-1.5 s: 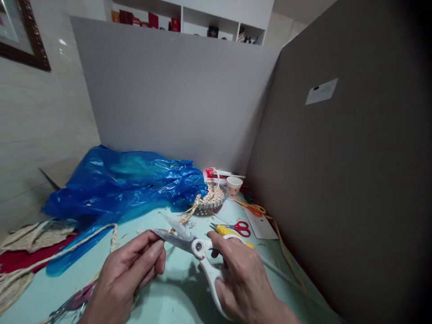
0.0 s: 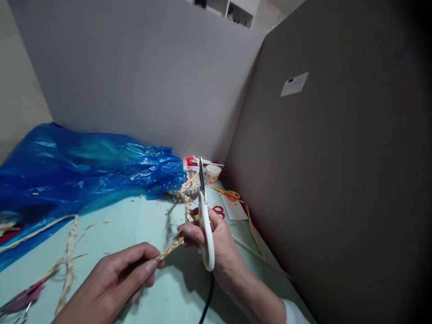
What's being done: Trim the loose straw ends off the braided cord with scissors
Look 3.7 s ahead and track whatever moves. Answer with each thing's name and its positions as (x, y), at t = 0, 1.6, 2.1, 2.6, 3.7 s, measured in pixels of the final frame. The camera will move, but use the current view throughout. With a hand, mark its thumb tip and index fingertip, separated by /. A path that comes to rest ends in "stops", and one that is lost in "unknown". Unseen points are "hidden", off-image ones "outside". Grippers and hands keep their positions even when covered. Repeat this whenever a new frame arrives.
white-handled scissors: (204, 209) hidden hidden hidden (178, 233)
braided straw cord: (163, 255) (171, 250) (168, 250) (172, 246) (123, 213)
left hand: (164, 254)/(160, 275) (170, 257)/(164, 261) (163, 264)/(161, 263) (167, 253)/(165, 253) (129, 215)/(125, 209)

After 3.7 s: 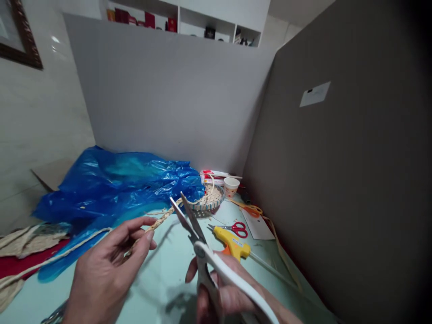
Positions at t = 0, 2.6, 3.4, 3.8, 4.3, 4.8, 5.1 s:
white-handled scissors: (203, 252) (201, 247) (241, 232) (240, 228) (198, 251) stops
braided straw cord: (153, 229) (162, 229) (192, 275) (194, 273) (171, 245) (163, 241) (157, 238)
left hand: (158, 232)/(153, 224) (163, 231)/(164, 222) (186, 280)/(182, 276) (189, 271)/(187, 270) (172, 251)/(167, 245) unknown
right hand: (201, 298)/(188, 278) (200, 293)/(189, 290) (209, 255)/(224, 235) (206, 260)/(223, 236) (215, 273)/(206, 243) (216, 270)/(206, 233) (223, 264)/(209, 232)

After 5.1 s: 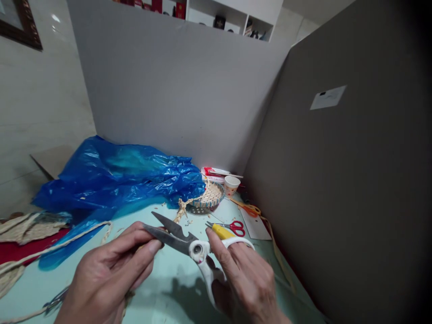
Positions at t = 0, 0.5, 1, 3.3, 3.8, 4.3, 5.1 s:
white-handled scissors: (199, 251) (219, 229) (225, 199) (243, 185) (230, 116) (223, 155) (213, 213)
braided straw cord: (159, 236) (182, 240) (194, 239) (230, 231) (210, 221) (195, 214) (165, 192)
left hand: (172, 244)/(162, 236) (182, 240)/(179, 235) (187, 249)/(193, 246) unknown
right hand: (221, 263)/(209, 232) (213, 244)/(210, 230) (205, 210)/(215, 201) (223, 195)/(229, 190) (204, 138)/(217, 130) unknown

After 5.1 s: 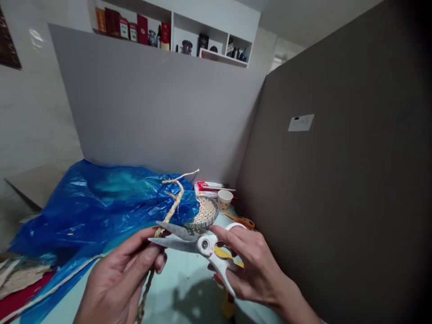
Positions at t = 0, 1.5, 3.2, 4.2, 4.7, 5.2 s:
white-handled scissors: (207, 244) (215, 228) (206, 246) (202, 244) (201, 245) (199, 243)
braided straw cord: (157, 236) (170, 241) (161, 251) (164, 241) stops
left hand: (169, 243)/(161, 231) (183, 248)/(172, 239) (171, 257)/(155, 242) (172, 246)/(165, 235) unknown
right hand: (220, 260)/(209, 232) (207, 248)/(208, 229) (223, 247)/(213, 231) (222, 255)/(208, 233) (218, 249)/(208, 236) (220, 253)/(207, 238)

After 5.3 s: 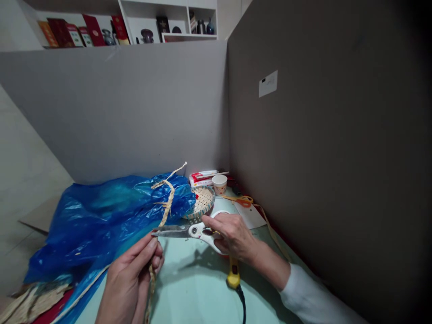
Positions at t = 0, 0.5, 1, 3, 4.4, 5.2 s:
white-handled scissors: (196, 230) (195, 231) (195, 231) (220, 196) (195, 226) (196, 228)
braided straw cord: (155, 237) (157, 241) (157, 242) (196, 255) (157, 232) (161, 234)
right hand: (220, 235)/(202, 225) (218, 235)/(204, 229) (216, 234)/(201, 226) (201, 215)/(212, 197) (215, 233)/(201, 222) (217, 231)/(202, 225)

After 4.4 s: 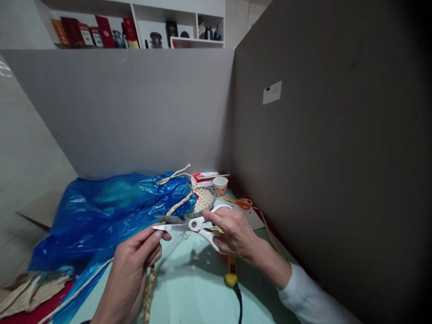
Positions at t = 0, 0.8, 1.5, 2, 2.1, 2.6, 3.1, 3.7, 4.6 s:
white-handled scissors: (196, 224) (197, 226) (198, 227) (206, 207) (210, 203) (215, 201) (204, 213) (200, 225) (198, 228)
braided straw cord: (162, 226) (166, 228) (164, 225) (169, 228) (170, 227) (185, 238) (168, 227) (157, 225) (155, 228)
left hand: (168, 229)/(168, 233) (171, 232)/(168, 238) (169, 235)/(166, 235) (172, 233)/(170, 230) (173, 233)/(172, 233) (187, 240)/(188, 244) (172, 231)/(169, 229) (160, 237)/(154, 225) (161, 234)/(155, 232)
right hand: (216, 231)/(203, 220) (218, 230)/(203, 223) (216, 230)/(201, 218) (212, 222)/(204, 213) (208, 218)/(206, 210) (202, 213)/(209, 206) (201, 233)/(200, 214) (221, 225)/(202, 213) (215, 226)/(201, 217)

